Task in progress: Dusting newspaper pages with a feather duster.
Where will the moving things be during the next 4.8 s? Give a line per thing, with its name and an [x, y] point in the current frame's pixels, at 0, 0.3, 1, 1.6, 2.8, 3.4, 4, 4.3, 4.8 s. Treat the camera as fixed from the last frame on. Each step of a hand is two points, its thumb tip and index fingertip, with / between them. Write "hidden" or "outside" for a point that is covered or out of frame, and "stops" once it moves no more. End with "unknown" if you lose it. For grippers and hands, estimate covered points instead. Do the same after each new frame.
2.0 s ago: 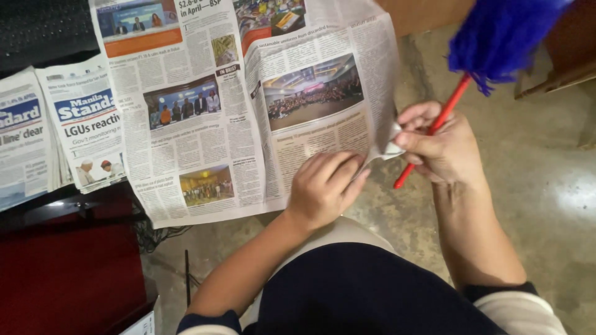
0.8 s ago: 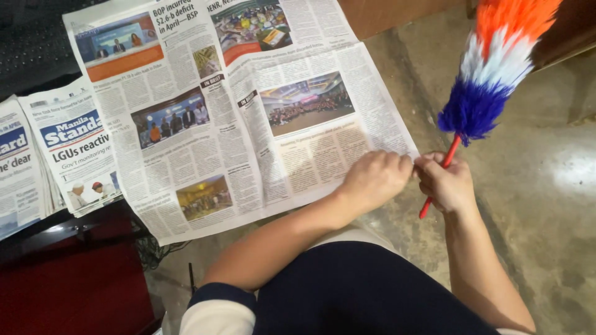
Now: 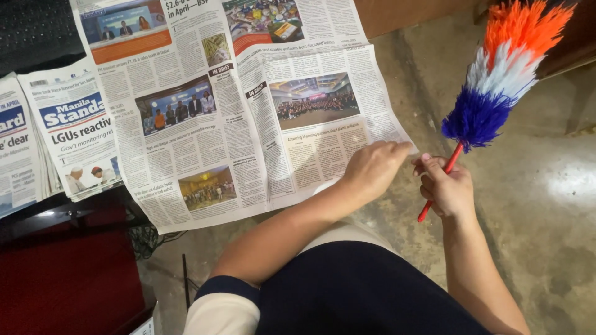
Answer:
multicolored feather duster with red handle: [496, 76] [490, 75] [451, 78] [468, 76] [453, 71] [381, 56] [338, 81] [297, 109] [314, 28]
Manila Standard newspaper, 'PBBM wants to make peace' headline: [238, 95] [239, 98] [235, 99] [229, 107] [235, 101] [244, 108] [259, 107] [261, 106] [261, 100]
left hand: [400, 152]/[408, 148] [395, 151]/[400, 151] [380, 171]/[384, 161] [383, 171]/[382, 162] [378, 159]/[377, 155] [210, 152]/[223, 125] [131, 249]/[134, 249] [151, 232]/[153, 237] [165, 217]/[163, 216]
right hand: [427, 154]/[418, 165] [421, 151]/[414, 160] [402, 158]/[399, 171] [386, 166]/[389, 160] [402, 162]/[407, 168] [398, 159]/[395, 143] [379, 159]/[372, 137] [370, 158]/[359, 140] [352, 96]/[347, 83]

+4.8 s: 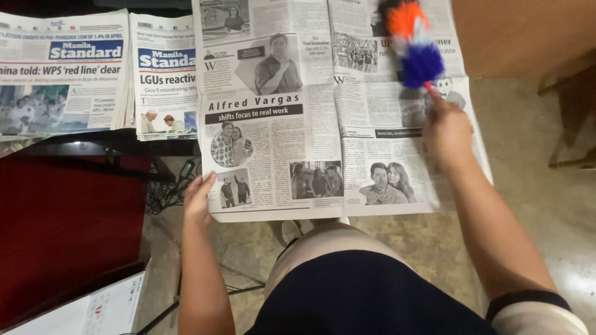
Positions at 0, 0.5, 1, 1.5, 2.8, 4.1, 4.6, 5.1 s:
multicolored feather duster with red handle: [415, 47] [291, 125] [330, 182] [497, 149] [315, 103] [404, 33] [522, 31] [318, 144]
Manila Standard newspaper, 'PBBM wants to make peace' headline: [335, 98] [335, 97] [333, 101] [344, 98] [298, 109] [300, 106] [326, 104] [306, 96]
left hand: [215, 175]/[211, 174] [208, 173]/[206, 168] [211, 176]/[208, 170] [229, 170]/[212, 155] [244, 166]/[244, 167] [262, 188]/[248, 172] [292, 141]/[292, 124] [261, 134]/[235, 132]
right hand: [428, 118]/[427, 105] [364, 168]/[362, 165] [399, 223]/[398, 219] [468, 172]/[454, 182] [371, 169]/[365, 164] [437, 104]/[432, 92] [509, 123]/[508, 111] [396, 184]/[388, 173]

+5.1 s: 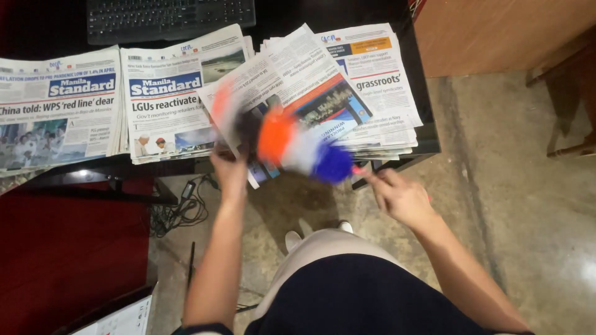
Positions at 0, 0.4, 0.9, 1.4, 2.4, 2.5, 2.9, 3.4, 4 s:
multicolored feather duster with red handle: [301, 149] [389, 95] [404, 103] [419, 103] [383, 105] [384, 104] [383, 105] [384, 104] [512, 78]
Manila Standard newspaper, 'PBBM wants to make peace' headline: [287, 104] [243, 102] [100, 70] [173, 85] [183, 93] stops
Manila Standard newspaper, 'Wage drug war' headline: [371, 79] [371, 79] [371, 79] [371, 79] [371, 79] [331, 82] [333, 82] [332, 84] [348, 34]
left hand: [247, 143]/[223, 143] [203, 120]/[187, 122] [205, 75]/[196, 67] [240, 90]/[230, 82] [286, 126]/[271, 107] [279, 123]/[268, 108] [280, 120]/[283, 108] [304, 123]/[288, 118] [264, 68]/[266, 61]
right hand: [379, 182]/[370, 172] [423, 159]/[418, 143] [435, 171]/[429, 164] [444, 173]/[441, 163] [410, 170]/[405, 165] [409, 170]/[405, 165] [409, 169]/[404, 165] [409, 170]/[405, 165] [471, 170]/[482, 155]

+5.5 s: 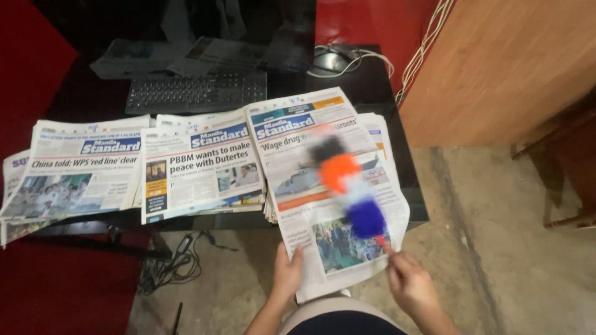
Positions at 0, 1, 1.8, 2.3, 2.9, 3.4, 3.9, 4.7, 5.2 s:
multicolored feather duster with red handle: [354, 194] [389, 134] [407, 172] [352, 164] [340, 214] [424, 171] [420, 172] [407, 169] [398, 164]
Manila Standard newspaper, 'Wage drug war' headline: [324, 191] [346, 202] [339, 187] [329, 179] [338, 157] [337, 154] [335, 158] [333, 157] [330, 155]
left hand: [300, 251]/[298, 244] [294, 252]/[290, 240] [279, 228]/[275, 218] [288, 225]/[282, 218] [292, 197]/[283, 187] [301, 200]/[295, 184] [361, 240]/[365, 224] [363, 243]/[363, 229] [371, 245]/[369, 232]
right hand: [393, 267]/[385, 250] [409, 187]/[406, 177] [424, 244]/[421, 235] [386, 233]/[384, 221] [388, 272]/[383, 259] [413, 227]/[411, 229] [400, 234]/[407, 236] [402, 236]/[407, 232] [398, 240]/[405, 232]

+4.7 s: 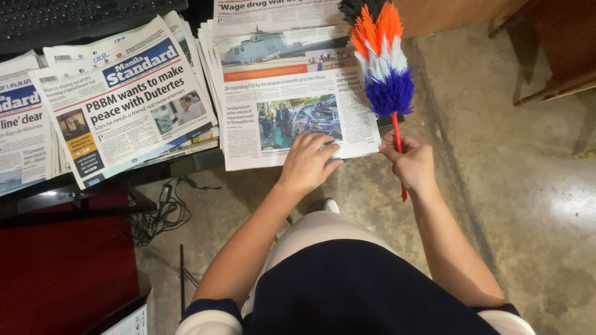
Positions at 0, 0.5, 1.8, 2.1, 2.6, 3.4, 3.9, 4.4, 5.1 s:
multicolored feather duster with red handle: [383, 65] [371, 60] [444, 51] [382, 64] [352, 92] [296, 32] [276, 47] [276, 143] [410, 81]
Manila Standard newspaper, 'Wage drug war' headline: [291, 65] [287, 63] [306, 81] [307, 83] [243, 109] [253, 96] [253, 97] [249, 93] [241, 87]
left hand: [339, 162]/[338, 147] [348, 163]/[345, 149] [330, 112]/[335, 115] [248, 124]/[264, 115] [135, 226]/[135, 212] [163, 228]/[164, 225] [160, 226]/[161, 221] [152, 219]/[152, 221] [139, 189]/[107, 198]
right hand: [380, 146]/[386, 140] [377, 152]/[384, 141] [410, 138]/[399, 137] [381, 153]/[385, 132] [379, 171]/[377, 155] [348, 100]/[342, 79] [342, 121]/[336, 111] [354, 170]/[366, 169] [396, 154]/[402, 148]

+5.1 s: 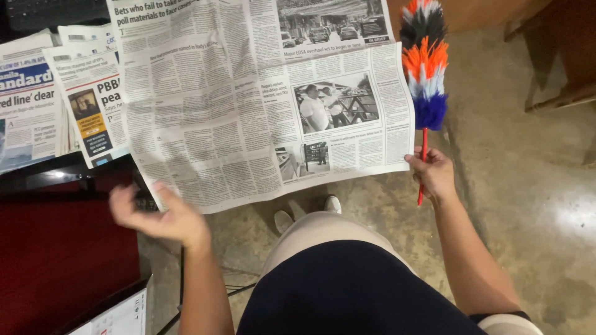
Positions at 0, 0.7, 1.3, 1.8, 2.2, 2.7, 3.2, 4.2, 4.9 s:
multicolored feather duster with red handle: [427, 86] [436, 61] [385, 64] [404, 59] [429, 66] [398, 73] [390, 73] [415, 67] [482, 81]
Manila Standard newspaper, 'Wage drug war' headline: [261, 84] [255, 90] [254, 91] [250, 92] [252, 92] [255, 93] [254, 95] [256, 95] [290, 100]
left hand: [157, 179]/[126, 187] [396, 178]/[394, 167] [380, 148]/[374, 154] [372, 160]/[371, 149] [379, 163]/[377, 151] [386, 160]/[385, 158] [386, 157]/[381, 156] [391, 166]/[393, 149] [159, 168]/[144, 162]
right hand: [409, 158]/[415, 152] [401, 155]/[414, 144] [385, 148]/[384, 146] [399, 142]/[396, 146] [400, 157]/[407, 158] [390, 165]/[395, 165] [394, 166]/[394, 169] [400, 160]/[400, 166] [437, 163]/[425, 169]

